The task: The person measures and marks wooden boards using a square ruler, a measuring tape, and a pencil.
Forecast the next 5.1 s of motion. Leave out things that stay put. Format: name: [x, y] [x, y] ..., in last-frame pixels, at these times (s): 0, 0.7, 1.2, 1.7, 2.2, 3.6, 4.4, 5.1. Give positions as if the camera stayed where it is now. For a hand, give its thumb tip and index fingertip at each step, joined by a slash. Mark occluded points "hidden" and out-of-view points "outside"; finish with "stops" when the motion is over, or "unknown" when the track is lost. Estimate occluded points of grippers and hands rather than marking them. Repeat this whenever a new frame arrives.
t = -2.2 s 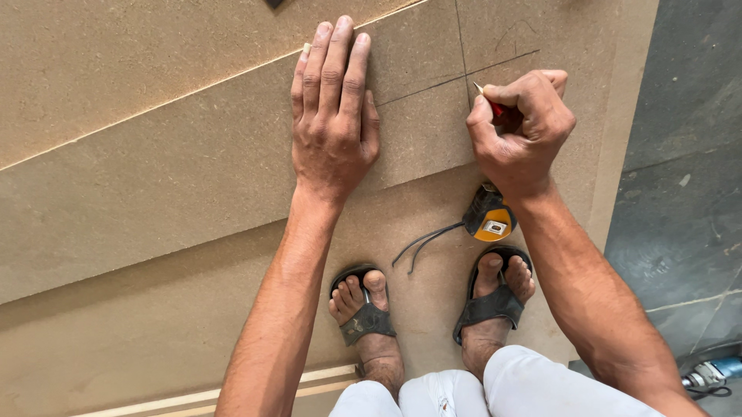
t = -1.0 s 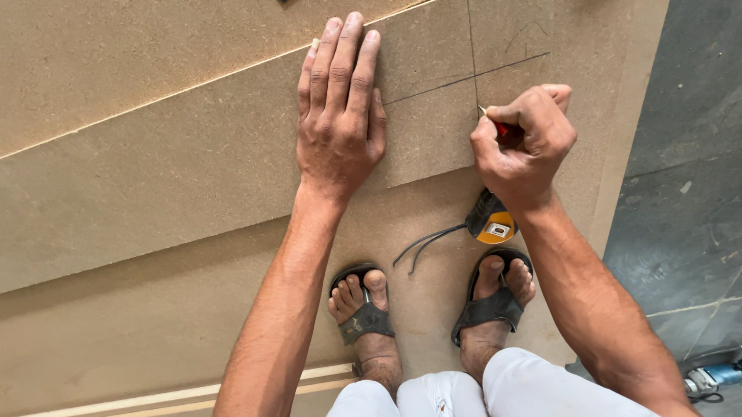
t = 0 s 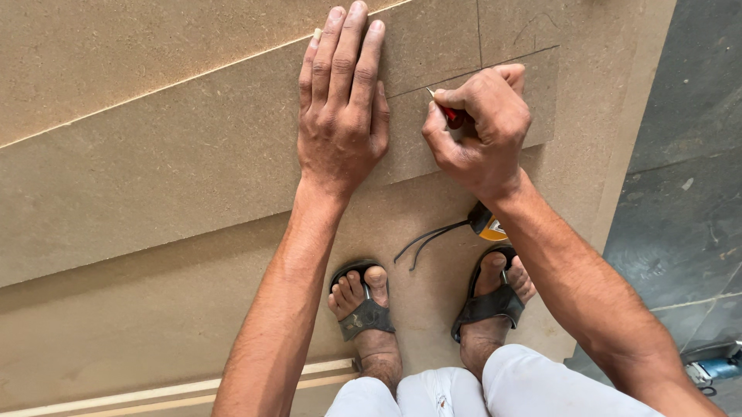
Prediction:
short red pencil: [445, 109] [512, 134] [493, 117] [495, 114] [501, 142] [542, 32] [544, 35] [577, 18]
right hand: [437, 105]/[443, 106] [504, 126]/[509, 134] [486, 116]/[498, 122] [487, 110]/[497, 125] [493, 138]/[506, 152] [526, 49]/[523, 26] [528, 49]/[524, 27] [563, 44]/[563, 15]

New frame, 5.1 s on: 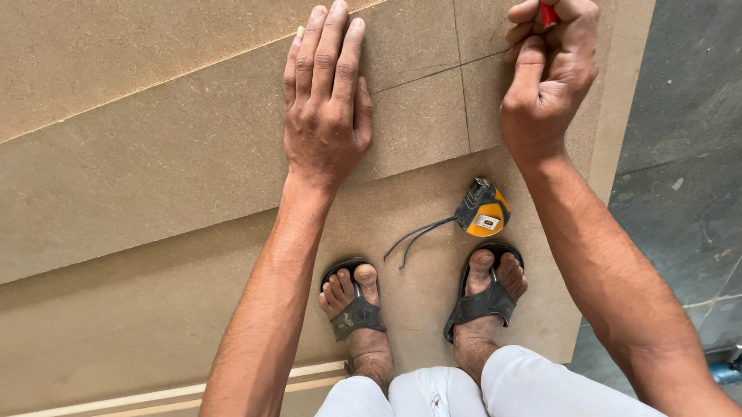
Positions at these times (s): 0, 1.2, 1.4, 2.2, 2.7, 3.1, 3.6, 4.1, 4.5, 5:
short red pencil: [547, 13] [524, 34] [523, 31] [523, 33] [506, 38] [521, 40] [517, 40] [496, 42] [479, 69] [370, 206]
left hand: [354, 76]/[358, 25] [354, 76]/[357, 25] [354, 75]/[355, 26] [353, 75]/[355, 27] [354, 75]/[356, 27] [352, 75]/[356, 27] [353, 74]/[355, 26] [352, 77]/[353, 27] [345, 126]/[334, 83] [378, 207]/[422, 178]
right hand: [536, 39]/[533, 10] [517, 50]/[509, 22] [512, 48]/[505, 22] [511, 43]/[503, 24] [504, 52]/[489, 28] [514, 58]/[504, 36] [510, 57]/[500, 32] [494, 60]/[480, 34] [485, 103]/[468, 82] [387, 277]/[364, 209]

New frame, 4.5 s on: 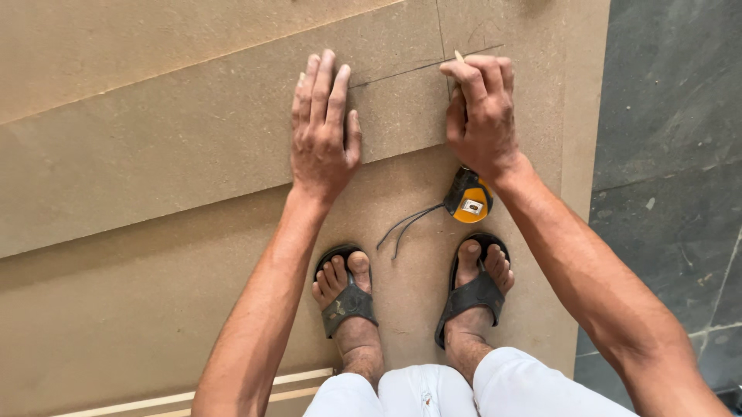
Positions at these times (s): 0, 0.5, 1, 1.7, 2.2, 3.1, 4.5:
short red pencil: [460, 59] [368, 142] [483, 86] [413, 88] [452, 87] [462, 96] [435, 82]
left hand: [348, 108]/[342, 65] [374, 170]/[414, 153] [295, 120]/[293, 94] [303, 124]/[292, 85] stops
right hand: [467, 91]/[451, 68] [380, 209]/[363, 152] [483, 88]/[490, 69] [410, 89]/[416, 91] [447, 84]/[453, 91] [456, 92]/[462, 100] [443, 89]/[443, 72]

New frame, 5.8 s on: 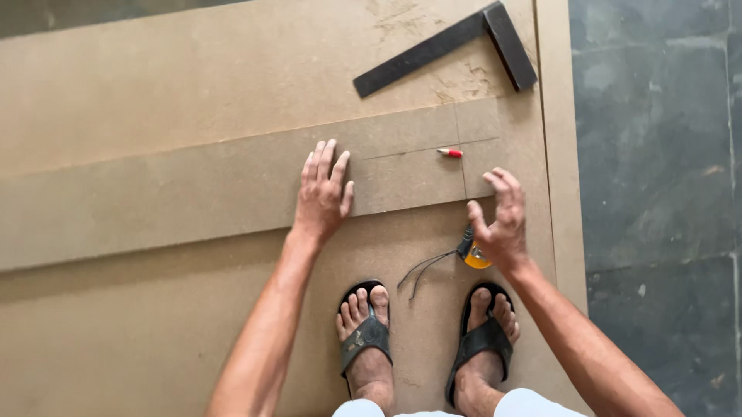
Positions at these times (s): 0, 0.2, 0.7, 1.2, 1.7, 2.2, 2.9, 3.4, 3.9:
right hand: [473, 202]/[490, 173] [459, 216]/[477, 184] [460, 206]/[471, 184] [477, 177]/[479, 167] [478, 175]/[480, 166] stops

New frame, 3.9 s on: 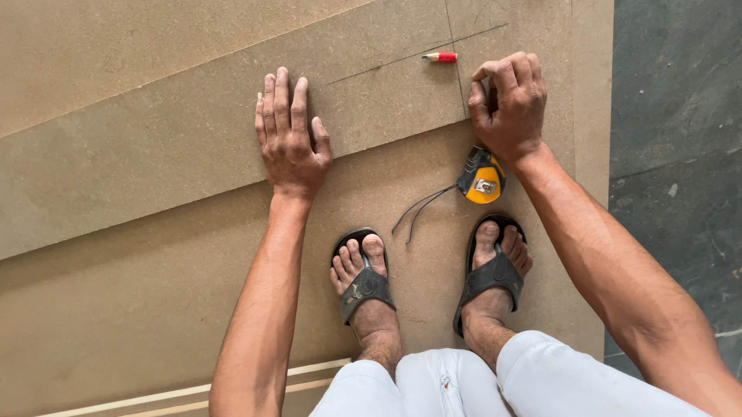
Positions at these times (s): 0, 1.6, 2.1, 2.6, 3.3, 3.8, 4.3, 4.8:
left hand: [312, 122]/[301, 79] [313, 121]/[300, 77] [311, 123]/[300, 79] [319, 112]/[304, 70] [335, 96]/[325, 51] stops
right hand: [480, 83]/[483, 78] [468, 104]/[514, 77] unknown

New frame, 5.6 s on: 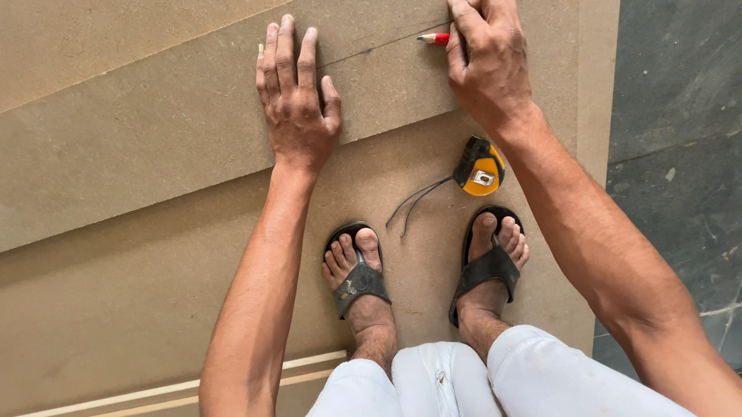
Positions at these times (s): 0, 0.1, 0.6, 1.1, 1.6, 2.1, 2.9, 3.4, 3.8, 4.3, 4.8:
short red pencil: [436, 38] [436, 38] [432, 42] [439, 40] [439, 40] [425, 76] [415, 89] stops
right hand: [459, 29]/[452, 6] [459, 30]/[451, 9] [446, 52]/[439, 34] [475, 53]/[468, 29] [477, 71]/[475, 42] [435, 71]/[432, 50] [511, 26]/[508, 11] [504, 44]/outside stops

